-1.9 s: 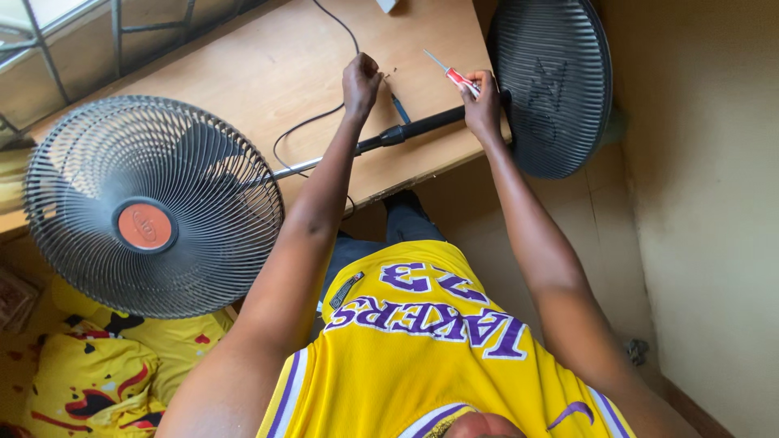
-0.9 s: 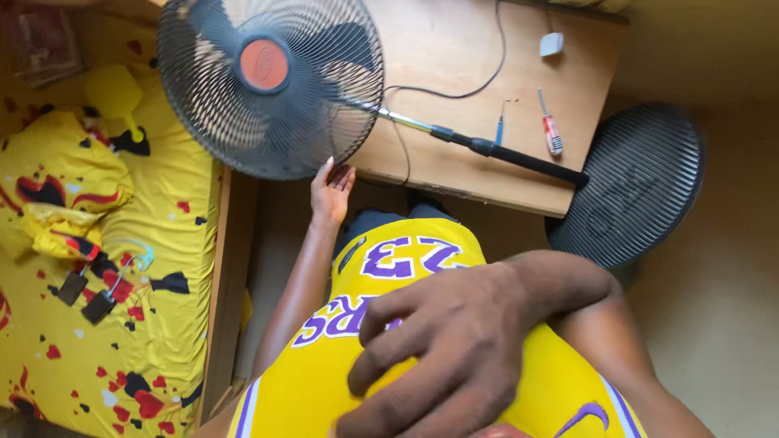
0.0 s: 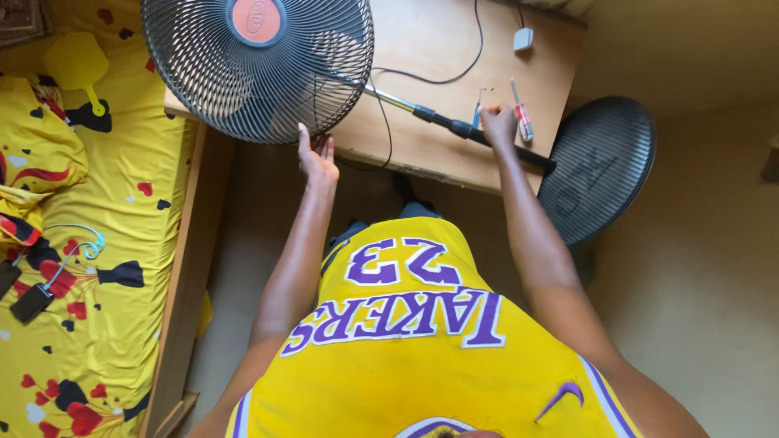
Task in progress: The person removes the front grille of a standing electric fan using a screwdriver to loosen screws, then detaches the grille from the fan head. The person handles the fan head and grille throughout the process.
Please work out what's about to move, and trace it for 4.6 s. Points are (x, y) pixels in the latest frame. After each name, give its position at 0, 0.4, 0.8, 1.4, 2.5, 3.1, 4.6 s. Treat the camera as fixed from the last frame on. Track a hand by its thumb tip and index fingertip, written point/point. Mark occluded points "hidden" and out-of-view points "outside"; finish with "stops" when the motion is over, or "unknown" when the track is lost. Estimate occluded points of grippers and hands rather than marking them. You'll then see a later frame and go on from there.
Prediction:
black standing fan: (265, 39) (264, 49) (273, 55) (278, 56) (280, 57) (280, 56) (273, 53)
small blue screwdriver: (477, 113) (484, 116) (489, 107) (378, 114) (379, 122) (375, 122) (377, 115)
left hand: (299, 123)/(314, 130) (292, 130)/(301, 131) (294, 122)/(303, 116) (297, 113)/(307, 112) (297, 116)/(305, 111) (296, 115)/(308, 111) (299, 118)/(312, 113)
right hand: (477, 103)/(489, 107) (474, 123)/(495, 122) (479, 112)/(481, 114) (379, 109)/(372, 114) (378, 115)/(367, 113) (373, 114)/(364, 114) (370, 109)/(361, 116)

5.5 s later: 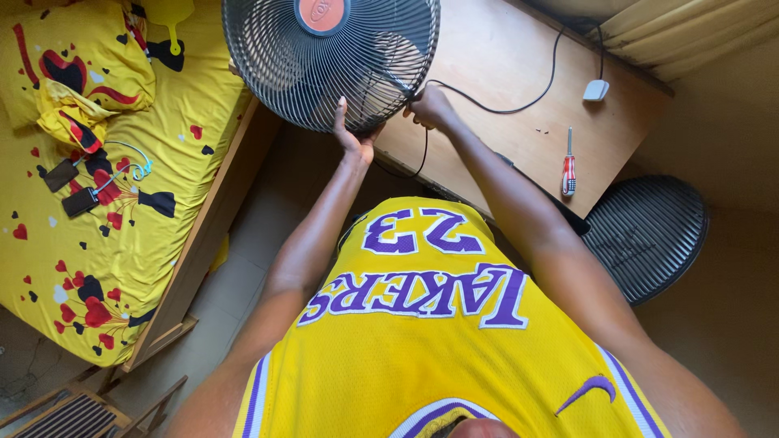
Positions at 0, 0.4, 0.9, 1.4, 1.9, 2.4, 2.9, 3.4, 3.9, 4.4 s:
black standing fan: (332, 34) (342, 27) (337, 31) (337, 31) (338, 28) (340, 35) (340, 31) (336, 26) (330, 31) (348, 28)
small blue screwdriver: (416, 108) (432, 114) (425, 116) (417, 113) (418, 119) (415, 120) (412, 147) (386, 142) (394, 145) (447, 123)
left hand: (342, 103)/(354, 98) (344, 98)/(358, 95) (337, 98)/(352, 93) (338, 95)/(353, 92) (339, 91)/(355, 88) (343, 91)/(360, 89) (339, 98)/(348, 114) (338, 104)/(347, 111) (401, 109)/(392, 96) (430, 87)/(436, 77)
right hand: (411, 109)/(407, 114) (428, 110)/(419, 110) (421, 109)/(413, 105) (413, 108)/(408, 105) (413, 113)/(407, 106) (411, 112)/(405, 107) (410, 113)/(397, 118) (384, 112)/(386, 95) (388, 109)/(379, 108) (447, 120)/(440, 108)

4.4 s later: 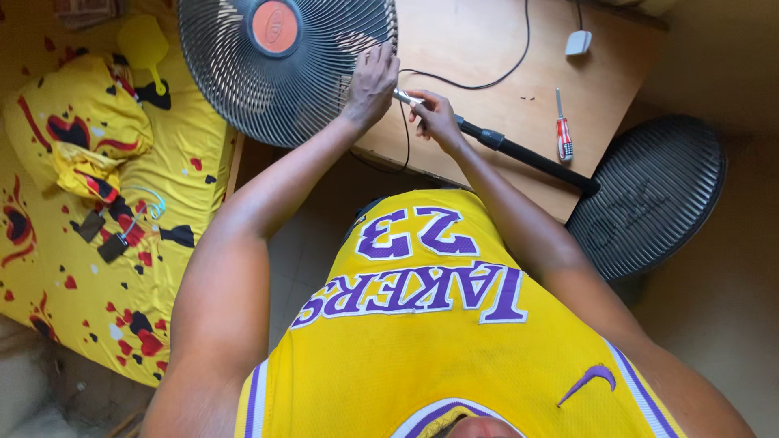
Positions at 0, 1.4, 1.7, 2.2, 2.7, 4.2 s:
black standing fan: (292, 43) (287, 42) (272, 44) (256, 43) (257, 39) (264, 34)
small blue screwdriver: (416, 108) hidden hidden (386, 88) (384, 84) (390, 83)
left hand: (385, 76)/(387, 65) (390, 85)/(389, 77) (375, 74)/(372, 68) (357, 63)/(357, 56) (349, 70)/(352, 67) (358, 70)/(359, 67)
right hand: (414, 105)/(406, 95) (396, 114)/(402, 106) (389, 107)/(396, 94) (386, 79)/(371, 79) (378, 73)/(372, 72) (382, 74)/(375, 73)

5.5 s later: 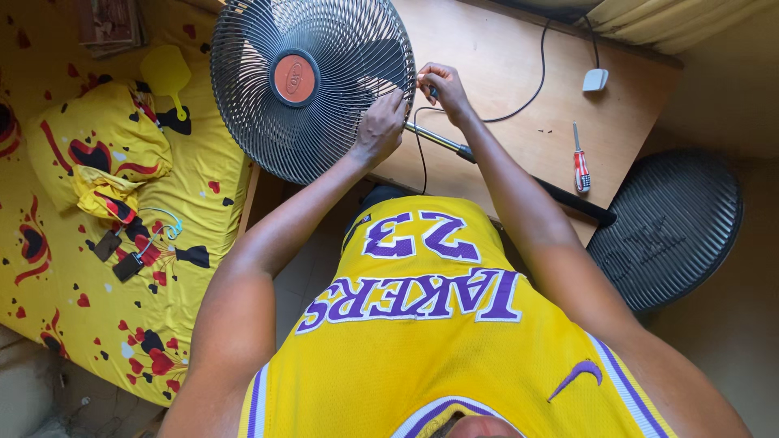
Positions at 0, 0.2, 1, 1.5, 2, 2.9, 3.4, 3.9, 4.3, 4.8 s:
small blue screwdriver: (430, 88) (431, 81) (425, 104) (422, 107) (421, 108) (430, 91) (431, 106) (430, 87) (434, 94) hidden
left hand: (398, 115)/(402, 107) (399, 114)/(402, 108) (394, 114)/(397, 108) (392, 115)/(396, 105) (390, 112)/(392, 105) (398, 115)/(396, 108) (404, 119)/(408, 106) (414, 127)/(417, 112) (416, 139)/(416, 123) (410, 135)/(407, 124)
right hand: (420, 76)/(418, 84) (420, 66)/(419, 73) (421, 92)/(416, 99) (419, 101)/(410, 102) (416, 104)/(407, 101) (414, 93)/(416, 95) (418, 92)/(419, 102) (419, 70)/(424, 90) (423, 76)/(429, 97) (424, 85)/(424, 97)

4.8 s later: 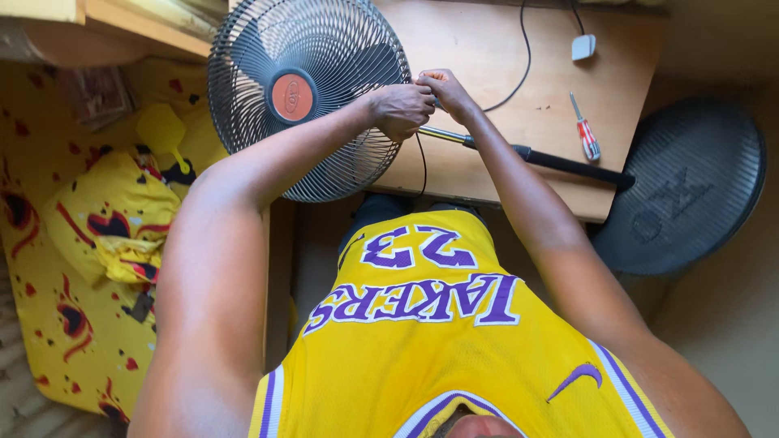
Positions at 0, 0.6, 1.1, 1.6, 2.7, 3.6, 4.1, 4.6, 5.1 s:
black standing fan: (310, 97) (305, 90) (304, 94) (301, 92) (304, 93) (309, 85) (330, 83) stops
left hand: (409, 128)/(406, 118) (407, 133)/(396, 110) (407, 148)/(395, 119) (400, 136)/(389, 121) (425, 110)/(432, 86) (357, 168)/(373, 151) (365, 165)/(384, 148) (339, 166)/(365, 153) (338, 146)/(352, 147)
right hand: (416, 77)/(419, 89) (405, 81)/(403, 82) (423, 80)/(426, 101) (410, 133)/(414, 127) (400, 138)/(393, 148) (386, 113)/(388, 123) (383, 121)/(394, 124) (391, 118)/(401, 120) (389, 122)/(397, 125)

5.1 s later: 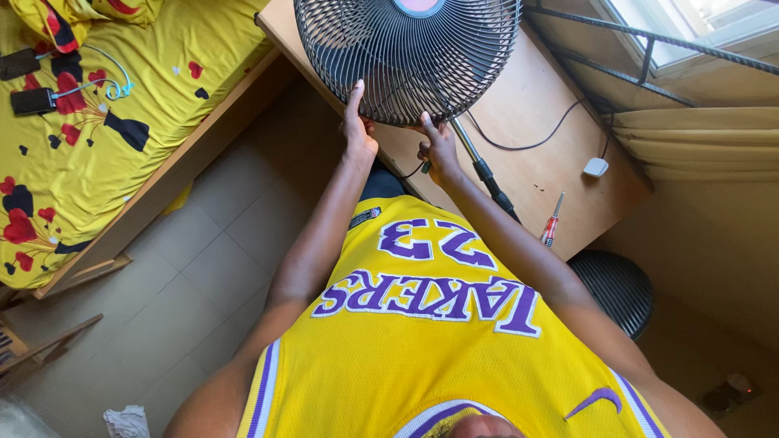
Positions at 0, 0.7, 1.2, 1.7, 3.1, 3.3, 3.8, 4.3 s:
black standing fan: (409, 24) (406, 21) (420, 38) (435, 47) (439, 46) (444, 46) stops
small blue screwdriver: (426, 164) (427, 165) (424, 175) (367, 168) (369, 160) (379, 160) (386, 160) (387, 170)
left hand: (359, 84)/(364, 94) (295, 50)/(314, 54) (313, 51)/(326, 86) (364, 66)/(355, 87) (366, 70)/(367, 97) (350, 59)/(362, 78) (392, 66)/(379, 68) (407, 57)/(366, 61)
right hand: (426, 114)/(424, 119) (444, 112)/(428, 122) (457, 128)/(441, 136) (385, 126)/(389, 130) (401, 116)/(393, 121) (418, 116)/(405, 120) (424, 113)/(406, 116) (417, 114)/(393, 126)

